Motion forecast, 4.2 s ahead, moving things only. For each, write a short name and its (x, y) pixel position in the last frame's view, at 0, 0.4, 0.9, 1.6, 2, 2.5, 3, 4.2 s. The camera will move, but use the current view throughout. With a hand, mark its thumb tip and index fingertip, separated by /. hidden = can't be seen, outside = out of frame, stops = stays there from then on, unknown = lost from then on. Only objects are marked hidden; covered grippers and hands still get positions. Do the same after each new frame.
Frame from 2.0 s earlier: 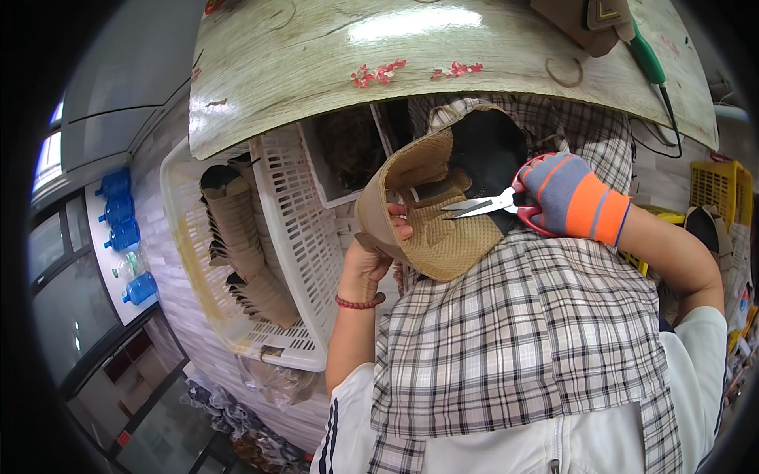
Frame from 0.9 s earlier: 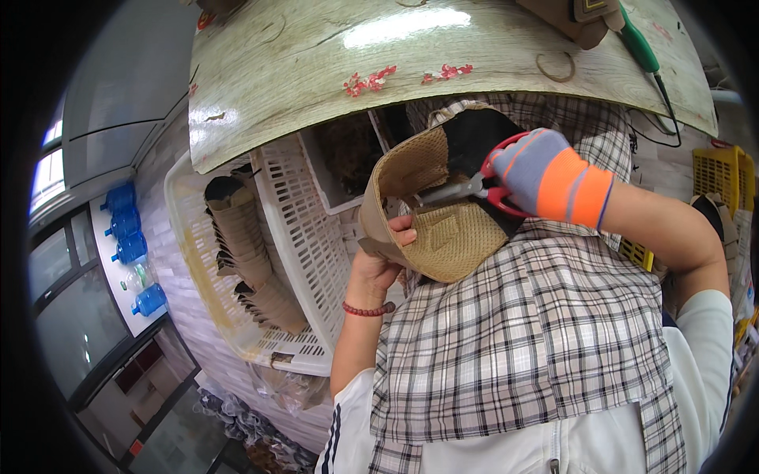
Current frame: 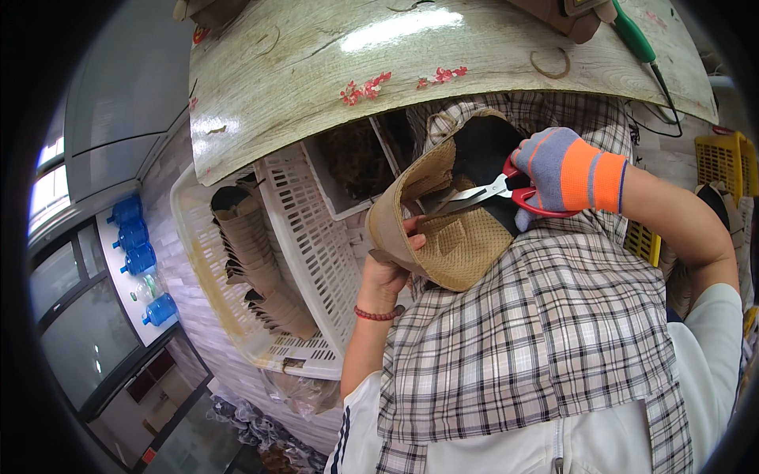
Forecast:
red-handled scissors: (503, 187) (504, 189) (477, 204) (503, 181) (471, 173) (459, 174) (477, 193) (516, 184)
tan shoe upper: (445, 204) (444, 204) (443, 202) (442, 201) (435, 198) (434, 198) (436, 194) (448, 185)
left hand: (421, 241)/(420, 218) (422, 241)/(424, 215) (420, 241)/(420, 215) (399, 222)/(395, 199) (374, 181)/(377, 160) (372, 177)/(379, 159) (377, 174)/(382, 153) (408, 171)/(402, 150)
right hand: (516, 223)/(525, 171) (518, 226)/(527, 172) (496, 246)/(516, 194) (520, 209)/(534, 184) (465, 187)/(518, 198) (462, 191)/(505, 198) (482, 230)/(513, 195) (530, 170)/(548, 221)

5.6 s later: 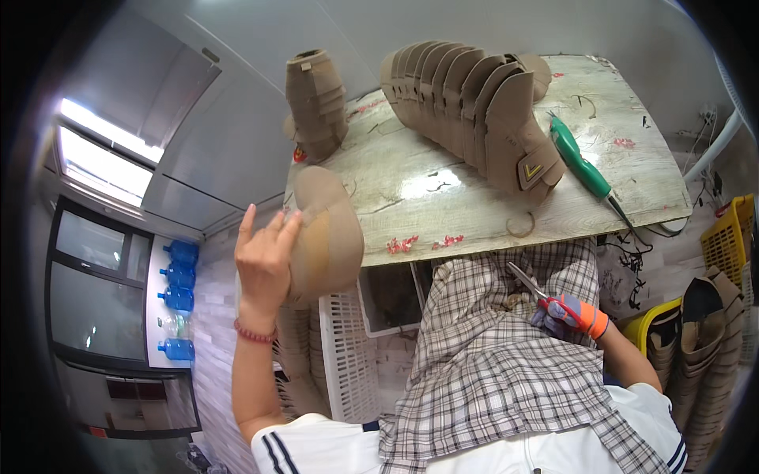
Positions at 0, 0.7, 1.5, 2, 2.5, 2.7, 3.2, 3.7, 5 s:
red-handled scissors: (544, 300) (545, 285) (547, 292) (568, 246) (505, 259) (485, 269) (527, 292) (523, 285) (509, 283)
tan shoe upper: (325, 235) (402, 172) stops
tan shoe upper: (312, 77) (312, 77) (212, 156) (413, 275) (404, 346) (381, 363) (463, 324) stops
tan shoe upper: hidden hidden (263, 131) (505, 282) (478, 236) stops
left hand: (287, 235)/(297, 210) (292, 78)/(293, 43) (183, 185)/(191, 172) (355, 323)/(367, 302) (334, 377)/(355, 362) (302, 400)/(320, 379) (373, 333)/(403, 334) (409, 315)/(418, 300) (401, 308)/(410, 295)
right hand: (549, 307)/(539, 323) (553, 291)/(537, 314) (551, 300)/(540, 317) (566, 256)/(537, 256) (507, 273)/(513, 250) (492, 279)/(493, 255) (542, 295)/(535, 270) (542, 283)/(528, 255) (526, 277)/(517, 261)

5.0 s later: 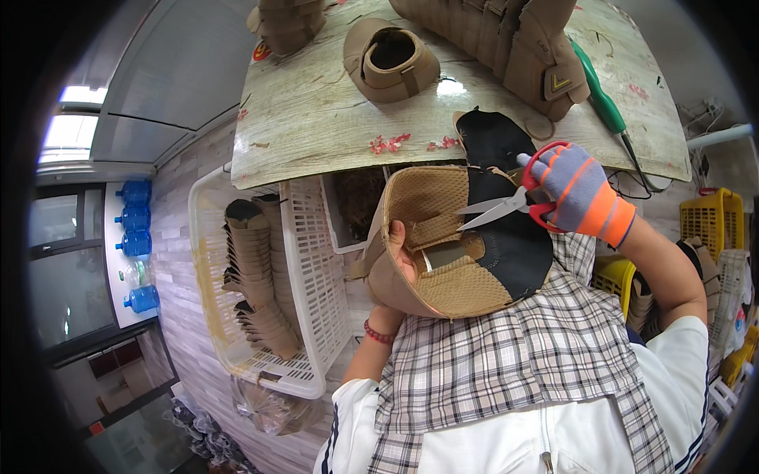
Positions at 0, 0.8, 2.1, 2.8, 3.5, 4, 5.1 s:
red-handled scissors: (519, 200) (476, 202) (476, 235) (504, 211) (513, 231) (507, 219) (478, 233)
tan shoe upper: (457, 242) (455, 245) (433, 237) (439, 231) stops
left hand: (389, 221)/(396, 205) (391, 220)/(404, 201) (402, 274)/(399, 246) (406, 269)/(401, 244) (406, 268)/(404, 247) stops
right hand: (538, 196)/(531, 176) (508, 200)/(493, 174) (501, 240)/(496, 215) (520, 219)/(520, 194) (536, 236)/(535, 215) (522, 233)/(522, 204) (492, 273)/(509, 218)

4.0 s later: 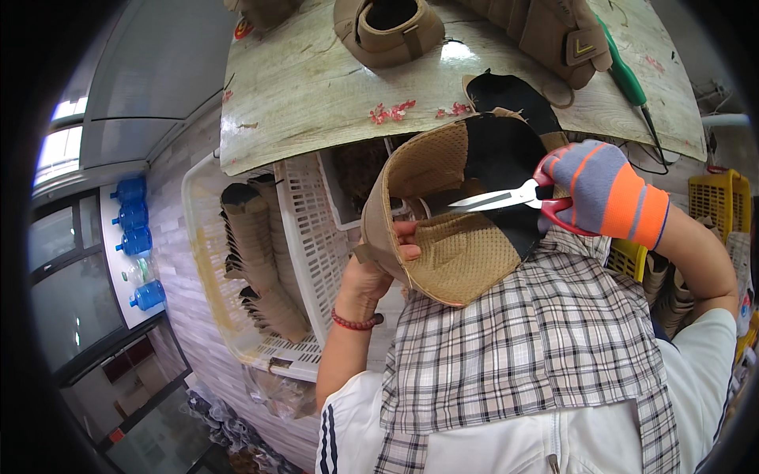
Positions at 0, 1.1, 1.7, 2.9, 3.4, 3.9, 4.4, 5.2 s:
red-handled scissors: (528, 194) (495, 210) (487, 212) (497, 189) (475, 187) (524, 205) (527, 180) (571, 186)
tan shoe upper: (453, 210) (450, 208) (449, 208) (449, 205) (447, 208) (458, 205) (450, 204) (227, 76)
left hand: (413, 253)/(415, 224) (414, 249)/(418, 224) (419, 248)/(422, 223) (371, 193)/(386, 181) (364, 194)/(383, 185) (395, 182)/(404, 168) (410, 173)/(411, 145) (182, 57)/(206, 35)
right hand: (545, 210)/(543, 178) (513, 255)/(528, 193) (500, 257)/(524, 205) (526, 206)/(545, 218) (490, 207)/(523, 213) (530, 210)/(563, 242) (537, 157)/(556, 212) (585, 216)/(567, 213)

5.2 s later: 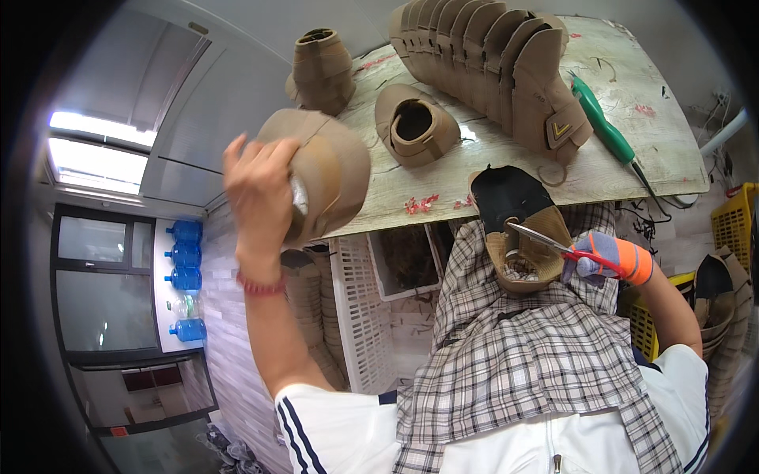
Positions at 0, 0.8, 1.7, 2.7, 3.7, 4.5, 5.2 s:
red-handled scissors: (567, 251) (570, 272) (527, 243) (519, 238) (498, 243) (508, 264) (522, 281)
tan shoe upper: (314, 175) (415, 135) stops
tan shoe upper: (519, 228) (519, 228) (465, 270) (479, 274) (474, 279) (466, 285) (468, 285)
left hand: (283, 156)/(298, 142) (444, 254)/(460, 245) (413, 265)/(422, 249) (459, 282)/(439, 254) (447, 279)/(439, 261) (440, 310)/(435, 289) (444, 313)/(440, 290)
right hand: (577, 274)/(567, 275) (576, 274)/(574, 262) (542, 249)/(536, 228) (538, 241)/(532, 223) (513, 249)/(508, 231) (522, 270)/(520, 253) (534, 286)/(534, 272)

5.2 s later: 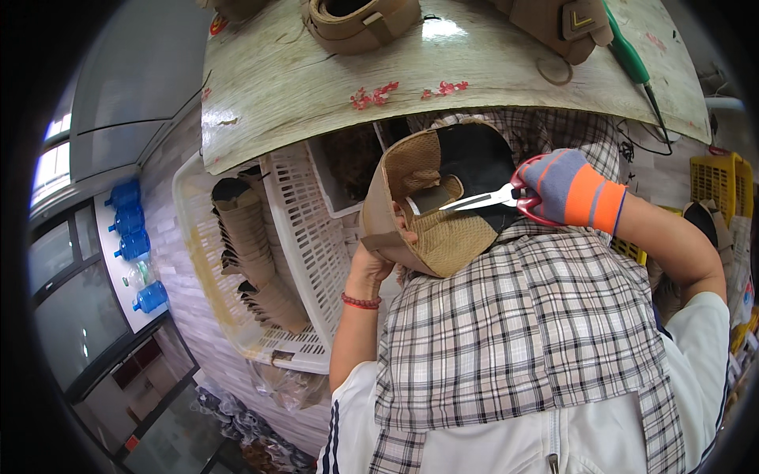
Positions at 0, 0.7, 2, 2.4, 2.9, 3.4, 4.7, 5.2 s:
red-handled scissors: (506, 196) (460, 205) (460, 203) (466, 202) (464, 172) (453, 171) (488, 186) (536, 182)
tan shoe upper: (436, 199) (428, 202) (429, 203) (430, 202) (432, 196) (432, 197) (434, 195) (229, 94)
left hand: (408, 236)/(399, 205) (402, 237)/(403, 223) (404, 238)/(401, 219) (408, 237)/(406, 220) (369, 187)/(379, 177) (370, 188)/(376, 173) (385, 183)/(386, 165) (181, 124)/(192, 88)
right hand: (522, 203)/(521, 185) (486, 202)/(476, 187) (480, 234)/(487, 189) (487, 222)/(507, 196) (458, 187)/(504, 197) (443, 195)/(497, 191) (502, 199)/(532, 200) (546, 205)/(539, 201)

